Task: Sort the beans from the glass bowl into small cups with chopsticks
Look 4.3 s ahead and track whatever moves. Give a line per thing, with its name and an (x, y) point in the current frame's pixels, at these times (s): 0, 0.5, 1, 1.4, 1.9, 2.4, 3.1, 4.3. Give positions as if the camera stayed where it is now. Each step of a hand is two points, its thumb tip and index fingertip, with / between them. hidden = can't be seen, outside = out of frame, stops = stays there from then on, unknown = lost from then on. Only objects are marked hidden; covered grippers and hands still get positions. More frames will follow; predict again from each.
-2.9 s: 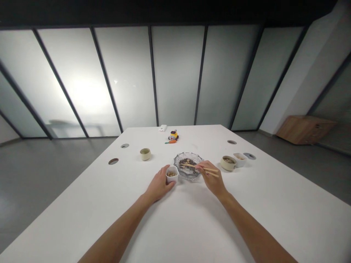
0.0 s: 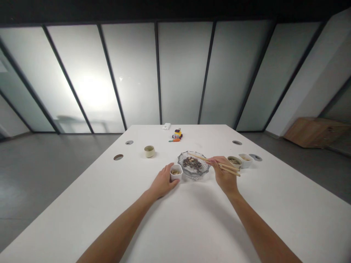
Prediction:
pair of wooden chopsticks: (214, 164) (205, 165) (204, 165) (205, 164) (211, 161) (213, 162) (208, 164) (209, 164)
right hand: (212, 159)/(207, 162) (201, 164)/(199, 164) (200, 163)/(198, 165) (202, 162)/(199, 164) (209, 158)/(205, 161) (209, 158)/(207, 161) (204, 161)/(202, 164) (205, 160)/(202, 164)

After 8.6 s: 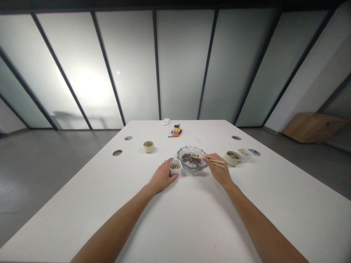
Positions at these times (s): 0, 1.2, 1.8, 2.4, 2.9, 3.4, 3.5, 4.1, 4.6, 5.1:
pair of wooden chopsticks: (208, 160) (251, 151) (287, 156) (280, 154) (272, 154) (270, 154) (273, 155) (267, 155) (281, 154) (262, 148)
small white square cup: (175, 167) (181, 171) (241, 179) (247, 164) (246, 162) (247, 162) (247, 162) (243, 164) stops
left hand: (176, 175)/(174, 160) (183, 179)/(182, 162) (243, 188)/(240, 171) (251, 174)/(247, 165) (244, 167)/(244, 155) (245, 166)/(247, 154) (246, 168)/(244, 154) (228, 160)/(230, 154) (236, 166)/(234, 153) (230, 191)/(232, 175)
right hand: (204, 158)/(202, 161) (258, 142)/(247, 149) (300, 146)/(280, 153) (294, 145)/(275, 153) (285, 145)/(268, 152) (286, 145)/(267, 153) (288, 145)/(269, 153) (282, 145)/(264, 153) (294, 149)/(278, 151) (273, 142)/(263, 146)

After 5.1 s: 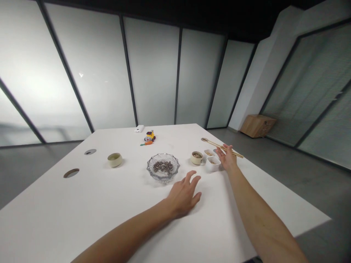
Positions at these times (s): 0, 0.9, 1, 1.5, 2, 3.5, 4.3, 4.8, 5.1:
pair of wooden chopsticks: (223, 148) (214, 150) (216, 150) (199, 153) (175, 170) (175, 173) (174, 168) (179, 167) (175, 170)
small round green cup: (115, 160) (115, 160) (115, 160) (116, 161) (119, 161) (135, 177) (136, 177) (138, 179) (142, 180)
left hand: (198, 194)/(200, 178) (195, 198)/(196, 184) (190, 194)/(192, 181) (121, 162)/(108, 152) (122, 164)/(112, 155) (137, 182)/(131, 172) (138, 182)/(134, 172) (141, 186)/(138, 173) (144, 188)/(141, 174)
right hand: (230, 142)/(223, 146) (221, 145)/(215, 148) (224, 145)/(217, 147) (199, 145)/(196, 150) (171, 166)/(171, 170) (170, 172)/(170, 175) (168, 166)/(169, 171) (175, 162)/(174, 167) (171, 165)/(169, 170)

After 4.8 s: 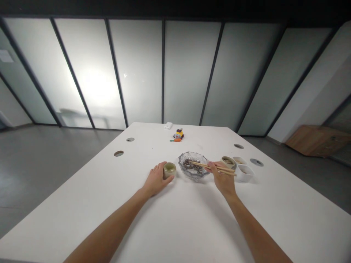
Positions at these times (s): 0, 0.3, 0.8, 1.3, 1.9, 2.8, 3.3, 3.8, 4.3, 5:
pair of wooden chopsticks: (213, 167) (210, 169) (206, 172) (206, 172) (209, 171) (205, 171) (214, 168) (212, 171) (207, 170) (209, 169)
right hand: (210, 161)/(207, 166) (207, 164)/(203, 168) (202, 169)/(200, 171) (201, 169)/(199, 172) (208, 165)/(203, 169) (201, 168)/(198, 171) (211, 162)/(206, 166) (206, 166)/(203, 168) (202, 168)/(200, 170) (206, 166)/(203, 168)

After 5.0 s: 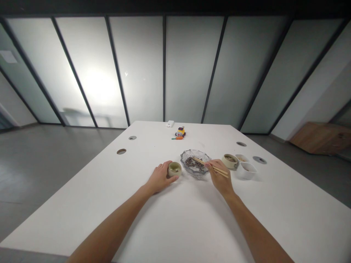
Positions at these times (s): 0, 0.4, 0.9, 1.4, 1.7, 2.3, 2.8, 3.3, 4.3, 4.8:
right hand: (207, 164)/(204, 166) (215, 159)/(210, 163) (204, 165)/(203, 168) (207, 164)/(204, 166) (207, 163)/(205, 165) (204, 162)/(202, 164) (204, 163)/(202, 165) (202, 164)/(201, 167) (210, 164)/(208, 165) (202, 167)/(202, 170)

